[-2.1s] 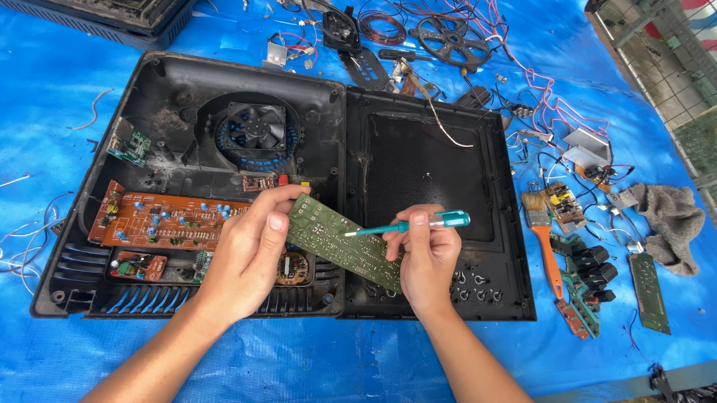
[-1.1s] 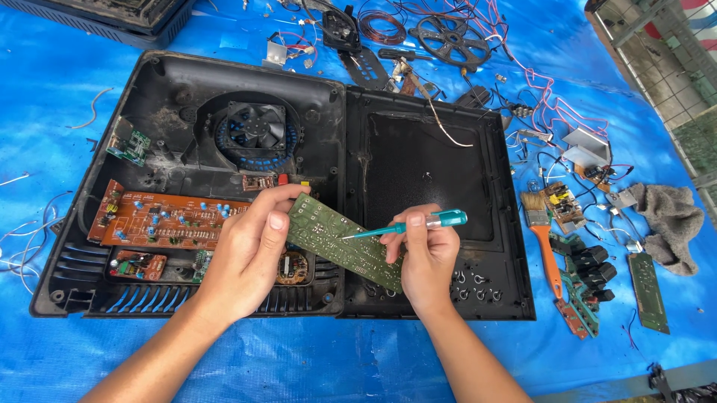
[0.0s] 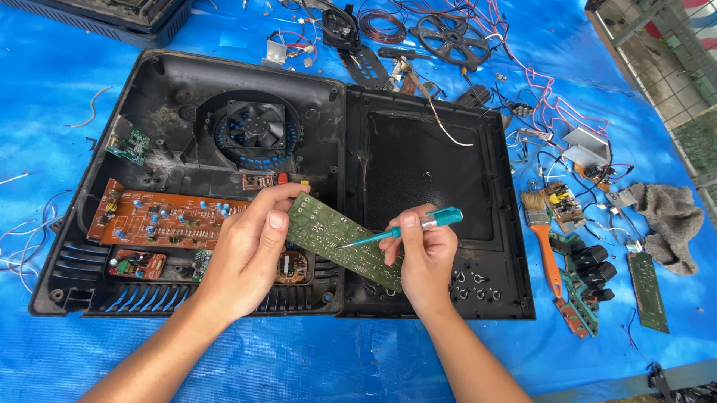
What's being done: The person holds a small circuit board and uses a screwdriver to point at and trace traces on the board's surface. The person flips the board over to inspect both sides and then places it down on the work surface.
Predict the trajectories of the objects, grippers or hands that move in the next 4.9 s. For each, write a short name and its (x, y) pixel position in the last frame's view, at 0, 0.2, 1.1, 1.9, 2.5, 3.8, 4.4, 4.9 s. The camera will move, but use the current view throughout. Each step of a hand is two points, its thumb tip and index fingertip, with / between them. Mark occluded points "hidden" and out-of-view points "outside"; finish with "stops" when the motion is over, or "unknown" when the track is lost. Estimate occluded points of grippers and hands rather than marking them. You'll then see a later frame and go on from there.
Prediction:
teal screwdriver: (401, 231) (401, 231) (404, 226) (404, 225) (428, 235) (402, 240) (384, 239) (378, 242)
left hand: (268, 213)/(302, 194) (268, 214)/(302, 194) (269, 212)/(303, 192) (268, 213)/(302, 193) (268, 214)/(299, 195) (286, 215)/(306, 191) stops
right hand: (408, 213)/(392, 226) (410, 213)/(393, 224) (418, 209)/(399, 218) (415, 211)/(397, 220) (451, 207)/(417, 226) (381, 247)/(397, 249) (361, 267)/(390, 249) (356, 276)/(384, 250)

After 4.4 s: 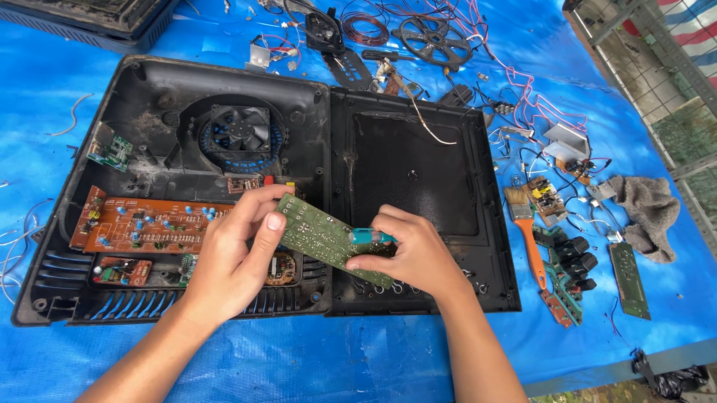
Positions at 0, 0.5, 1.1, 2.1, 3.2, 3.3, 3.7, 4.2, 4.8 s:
long green and brown circuit board: (335, 241) (335, 242) (329, 252) (332, 257) (329, 253) (324, 246) (304, 233) (306, 213) (441, 164)
teal screwdriver: (371, 237) (365, 241) (361, 251) (361, 256) (356, 255) (360, 252) (360, 253) (368, 265) (442, 254)
left hand: (271, 216)/(291, 192) (271, 216)/(291, 192) (309, 250)/(294, 191) (329, 274)/(307, 193) (322, 256)/(292, 214) (319, 252)/(288, 216) (260, 212)/(248, 206) (225, 223)/(241, 199) (272, 254)/(277, 261)
right hand: (349, 266)/(376, 248) (344, 275)/(371, 249) (338, 269)/(370, 256) (341, 271)/(368, 258) (336, 279)/(363, 252) (335, 286)/(358, 244) (333, 267)/(346, 220) (339, 244)/(356, 198) (415, 229)/(400, 190)

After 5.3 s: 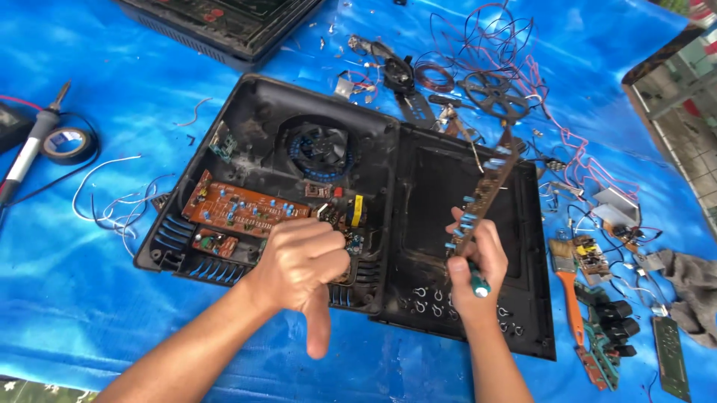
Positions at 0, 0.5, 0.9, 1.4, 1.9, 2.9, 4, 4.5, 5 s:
long green and brown circuit board: (484, 196) (488, 201) (471, 211) (419, 251) (401, 251) (325, 133) (342, 112) (326, 112) (325, 111)
teal screwdriver: (478, 284) (502, 280) (524, 276) (495, 277) (514, 271) (477, 299) hidden hidden hidden
left hand: (327, 366)/(316, 283) (372, 287)/(336, 282) (370, 251)/(384, 240) (395, 271)/(398, 231) (379, 247)/(403, 230) (314, 151)/(339, 87) (327, 131)/(347, 75) (324, 87)/(329, 86) (317, 114)/(329, 95)
right hand: (454, 259)/(456, 220) (476, 259)/(461, 212) (498, 261)/(449, 239) (464, 274)/(414, 234) (506, 248)/(444, 235) (463, 270)/(426, 257) unknown

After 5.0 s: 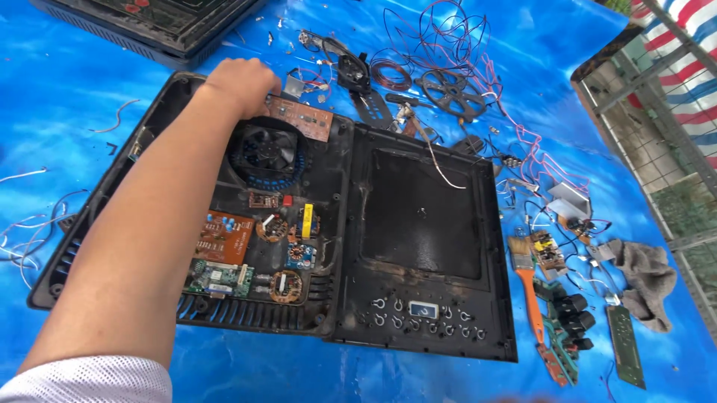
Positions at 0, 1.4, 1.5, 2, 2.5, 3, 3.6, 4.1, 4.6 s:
teal screwdriver: hidden (421, 273) (436, 241) (462, 248) stops
green circuit board with black knobs: (569, 324) (569, 324) (569, 324) (569, 324) (569, 324) (569, 324) (571, 326) (589, 324) (589, 324)
right hand: outside (422, 253)/(429, 254) (433, 252)/(445, 232) (503, 239)/(509, 228) (556, 273)/(574, 259) (617, 255)/(623, 245) (570, 319)/(592, 313) (577, 367)/(595, 362) (571, 377)/(574, 372)

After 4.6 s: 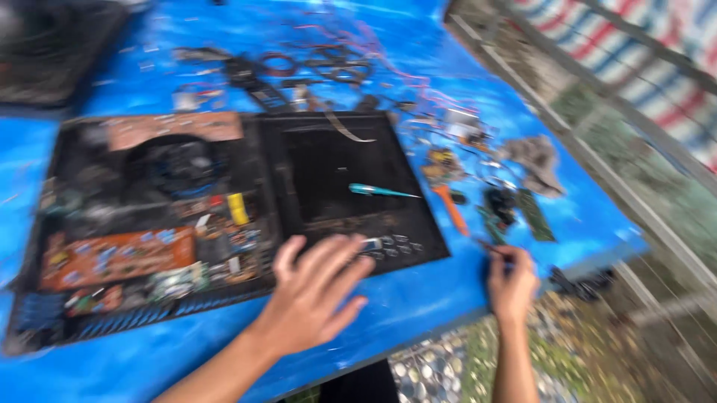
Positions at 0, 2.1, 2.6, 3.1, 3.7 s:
small brown circuit board: (488, 247) (334, 228) (334, 229) (330, 242) (331, 251)
left hand: (364, 299)/(369, 263) (346, 346)/(354, 348) (340, 338)/(359, 341) (341, 327)/(356, 324) (349, 316)/(354, 324)
right hand: (500, 256)/(501, 252) (347, 218)/(345, 225) (348, 222)/(339, 226) (344, 224)/(339, 231) (346, 240)/(344, 239)

